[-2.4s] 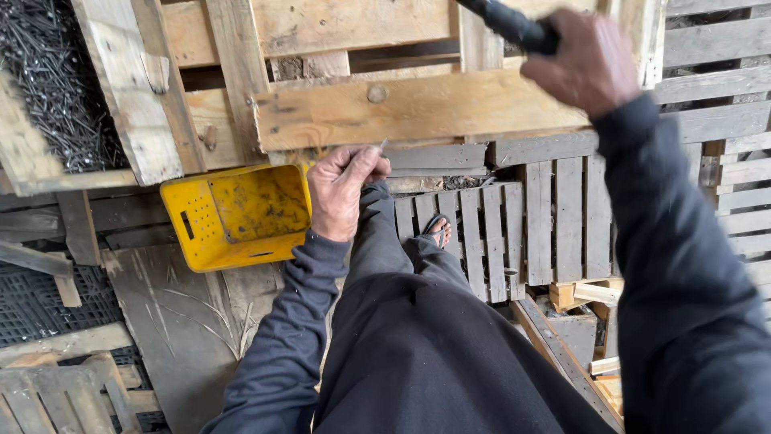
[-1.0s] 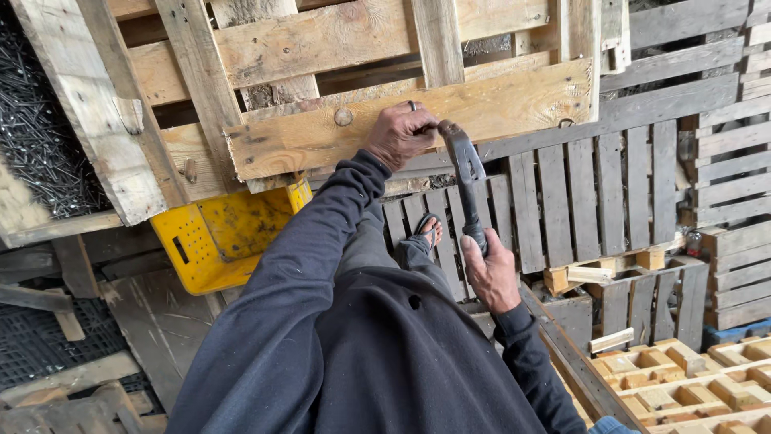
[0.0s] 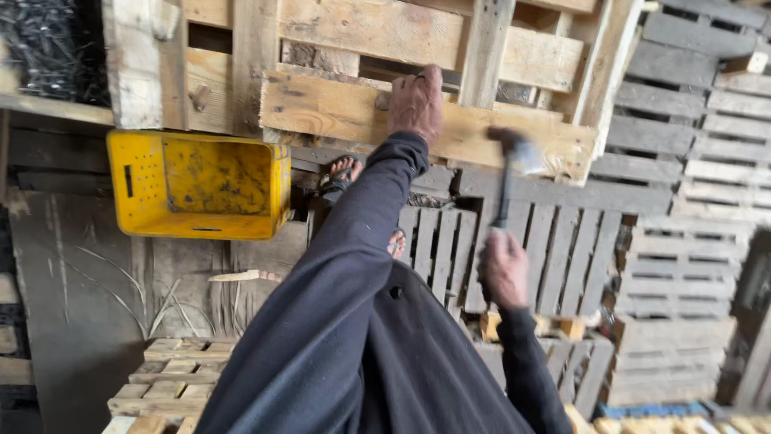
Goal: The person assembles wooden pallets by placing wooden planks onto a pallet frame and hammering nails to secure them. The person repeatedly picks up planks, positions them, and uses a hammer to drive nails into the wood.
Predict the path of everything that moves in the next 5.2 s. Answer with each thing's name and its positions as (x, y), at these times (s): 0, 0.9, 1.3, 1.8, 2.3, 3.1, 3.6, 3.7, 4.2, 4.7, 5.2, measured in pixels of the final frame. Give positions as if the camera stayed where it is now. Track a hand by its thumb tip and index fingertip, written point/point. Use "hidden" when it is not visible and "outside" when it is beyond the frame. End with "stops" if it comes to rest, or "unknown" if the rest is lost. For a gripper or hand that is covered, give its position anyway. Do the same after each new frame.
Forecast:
claw hammer with black grip: (504, 193) (473, 186) (426, 150) (421, 154) (434, 147) (421, 147) (427, 143) (426, 150) (456, 192) (481, 206) (460, 208)
handful of steel nails: hidden hidden hidden hidden hidden outside (20, 32) (32, 41) (121, 49) (403, 123) (407, 112)
left hand: (431, 88)/(433, 80) (446, 82)/(442, 53) (148, 23)/(140, 17) (122, 1)/(102, 5) (29, 6)/(29, 5) outside outside outside (142, 47)/(145, 56) (421, 125)/(417, 125) (425, 117)/(425, 117)
right hand: (499, 231)/(491, 241) (459, 226)/(453, 235) (418, 198)/(416, 211) (424, 203)/(425, 217) (431, 196)/(431, 214) (424, 196)/(428, 209) (425, 194)/(424, 203) (426, 199)/(424, 210) (443, 234)/(436, 243) (458, 241)/(451, 250) (439, 244)/(435, 251)

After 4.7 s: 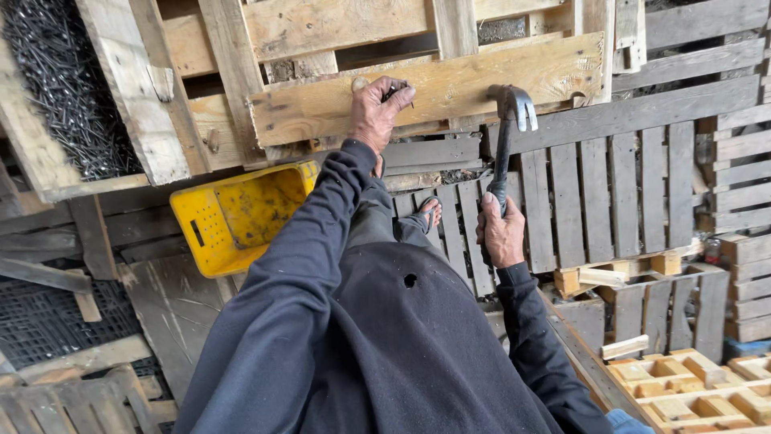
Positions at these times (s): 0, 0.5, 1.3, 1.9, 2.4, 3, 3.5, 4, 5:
claw hammer with black grip: (502, 151) (481, 160) (497, 144) (686, 234) (659, 210) (447, 95) (377, 15) (350, 46) (350, 46)
handful of steel nails: (395, 94) (395, 82) (415, 86) (369, 41) (372, 39) (374, 27) hidden hidden hidden
left hand: (412, 89)/(410, 91) (414, 80)/(414, 79) (425, 84)/(428, 74) (382, 45)/(381, 30) (381, 42)/(377, 23) (378, 15)/(379, 7) (232, 125)/(230, 113) (246, 127)/(244, 112) (288, 147)/(275, 126)
right hand: (489, 196)/(486, 207) (470, 204)/(469, 213) (480, 206)/(476, 210) (624, 238)/(602, 189) (579, 225)/(555, 183) (462, 152)/(469, 159) (419, 55)/(432, 28) (345, 182)/(326, 137) (335, 151)/(336, 135)

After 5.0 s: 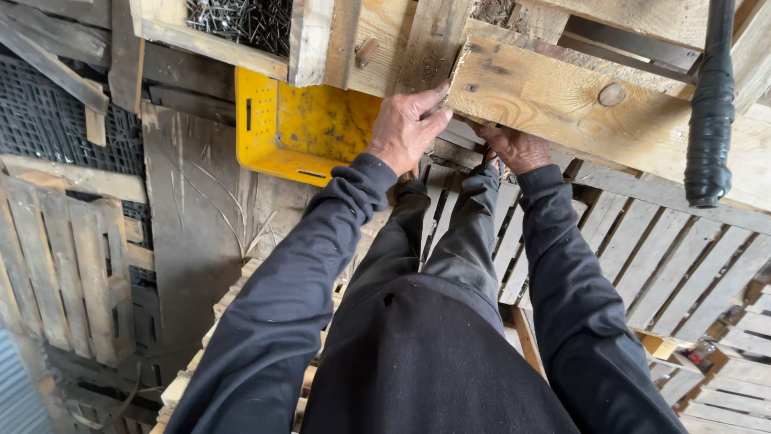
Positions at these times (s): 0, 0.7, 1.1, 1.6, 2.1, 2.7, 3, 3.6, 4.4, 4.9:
claw hammer with black grip: (717, 60) (717, 60) (717, 60) (717, 60) (717, 60) (717, 60) (717, 60) outside (563, 188) (570, 176)
handful of steel nails: hidden hidden hidden hidden hidden (410, 132) (422, 138) (440, 107) (474, 57) (477, 69)
left hand: (454, 112)/(451, 76) (442, 123)/(473, 27) (462, 114)/(444, 35) (465, 90)/(460, 85) (462, 95)/(462, 87) (405, 103)/(417, 101) (414, 127)/(423, 107) (443, 102)/(443, 100) (503, 52)/(507, 48) (490, 57)/(489, 55)
right hand: (477, 128)/(486, 108) (479, 123)/(484, 104) (480, 118)/(482, 92) (479, 120)/(473, 97) (478, 121)/(482, 102) (499, 194)/(508, 157) outside (770, 100)/outside (526, 228)/(534, 231) (547, 208)/(549, 215)

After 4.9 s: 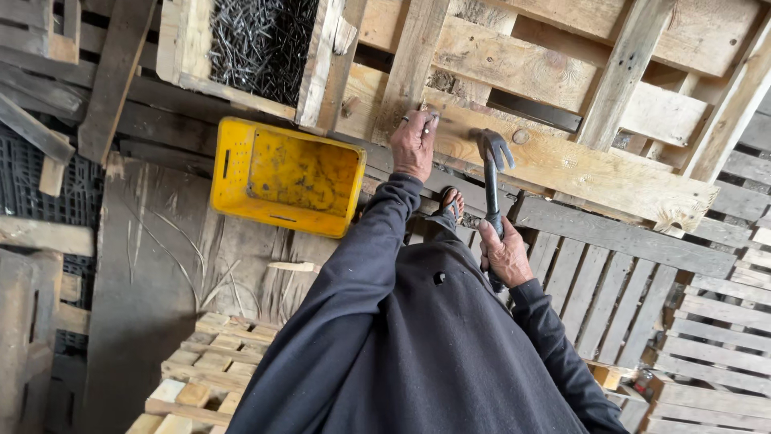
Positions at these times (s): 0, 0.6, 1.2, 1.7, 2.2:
claw hammer with black grip: (492, 193) (475, 158) (479, 160) (485, 144) (478, 155)
left hand: (433, 118)/(432, 117) (438, 117)/(440, 112) (388, 101)/(384, 89) (391, 97)/(391, 96) (391, 96)/(384, 104)
right hand: (482, 223)/(484, 231) (487, 196)/(492, 206) (491, 199)/(494, 213) (505, 179)/(504, 197) (492, 190)/(497, 193)

